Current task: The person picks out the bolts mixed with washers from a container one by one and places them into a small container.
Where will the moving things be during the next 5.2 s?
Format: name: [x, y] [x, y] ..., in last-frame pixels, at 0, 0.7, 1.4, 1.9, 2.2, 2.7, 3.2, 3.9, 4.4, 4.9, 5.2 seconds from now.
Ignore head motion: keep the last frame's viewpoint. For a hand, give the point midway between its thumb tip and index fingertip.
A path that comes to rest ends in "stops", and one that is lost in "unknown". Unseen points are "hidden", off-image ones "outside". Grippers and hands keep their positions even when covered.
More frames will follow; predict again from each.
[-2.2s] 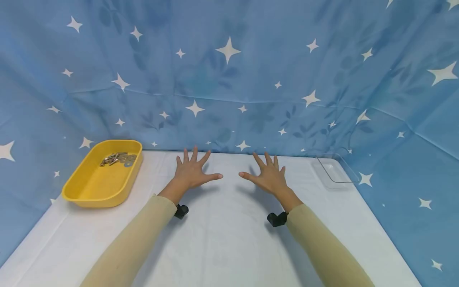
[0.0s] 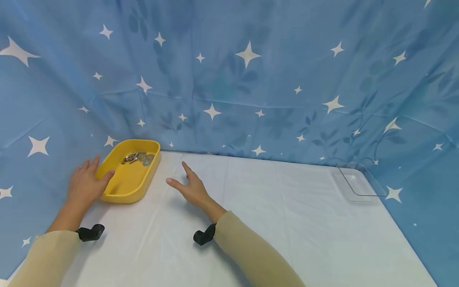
yellow plastic tray: [129, 171] [132, 170] [159, 174] [186, 177] [203, 177] [232, 179] [258, 182] stops
left hand: [106, 163] [102, 173] [134, 175] [164, 173] [182, 173] [212, 175] [239, 176] [241, 168] stops
right hand: [178, 170] [165, 173] [183, 175] [212, 179] [229, 180] [259, 183] [287, 187] [289, 187] [283, 171] [260, 162] [255, 164]

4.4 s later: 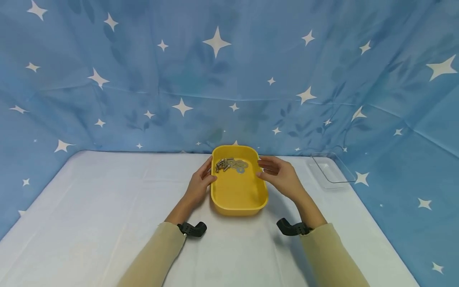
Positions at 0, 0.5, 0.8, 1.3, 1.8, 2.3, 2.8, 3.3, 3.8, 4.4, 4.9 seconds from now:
small metal bolt: hidden hidden hidden hidden hidden hidden hidden hidden [227, 164] [241, 156] [273, 150]
right hand: [261, 166] [237, 158] [232, 161] [230, 166] [229, 169] [229, 168] [230, 166] [230, 168] [230, 166] [244, 157] [276, 150]

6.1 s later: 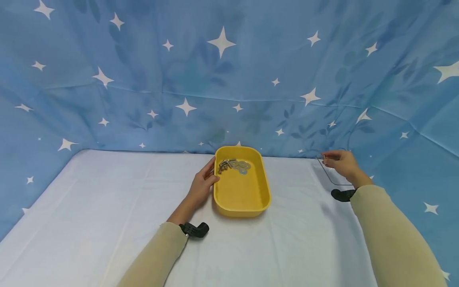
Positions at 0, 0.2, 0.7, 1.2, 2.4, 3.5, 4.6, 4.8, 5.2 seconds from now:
small clear plastic container: [336, 172] [336, 172] [331, 172] [322, 173] stops
small metal bolt: [323, 159] [325, 162] [317, 166] [308, 166] [308, 172] hidden [304, 177] stops
right hand: [327, 157] [328, 161] [320, 165] [311, 166] [311, 172] [253, 152] [233, 161] stops

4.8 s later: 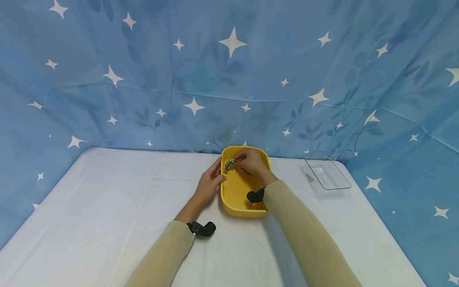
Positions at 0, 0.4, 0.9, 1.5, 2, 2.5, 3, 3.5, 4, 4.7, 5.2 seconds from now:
small metal bolt: hidden hidden [234, 161] [235, 159] [250, 155] [289, 154] [317, 159] [319, 167] [318, 172] [317, 172] [314, 170]
right hand: [238, 163] [237, 163] [239, 162] [238, 159] [253, 155] [292, 154] [320, 158] [321, 168] [321, 173] stops

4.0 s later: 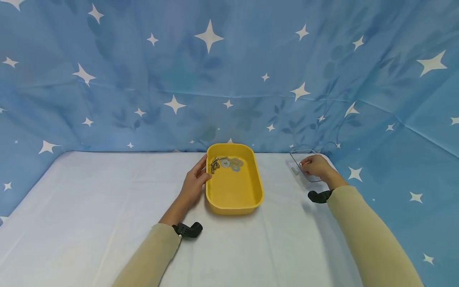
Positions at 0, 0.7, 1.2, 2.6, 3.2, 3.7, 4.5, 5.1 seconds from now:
right hand: [305, 167] [305, 167] [303, 165] [302, 166] [305, 160] [278, 140] [229, 154] [219, 164]

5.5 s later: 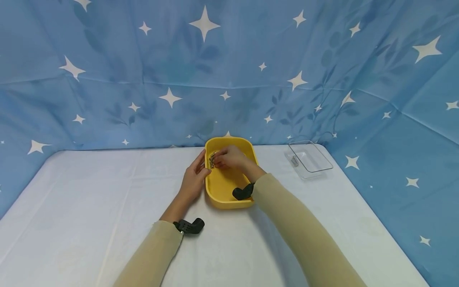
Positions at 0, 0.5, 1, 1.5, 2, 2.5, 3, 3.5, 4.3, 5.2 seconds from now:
small metal bolt: hidden hidden hidden [210, 166] [211, 162] [219, 159] [232, 156] [252, 150] [290, 149] [301, 156]
right hand: [217, 160] [214, 161] [212, 164] [213, 165] [215, 162] [221, 159] [234, 155] [254, 149] [294, 146] [305, 155]

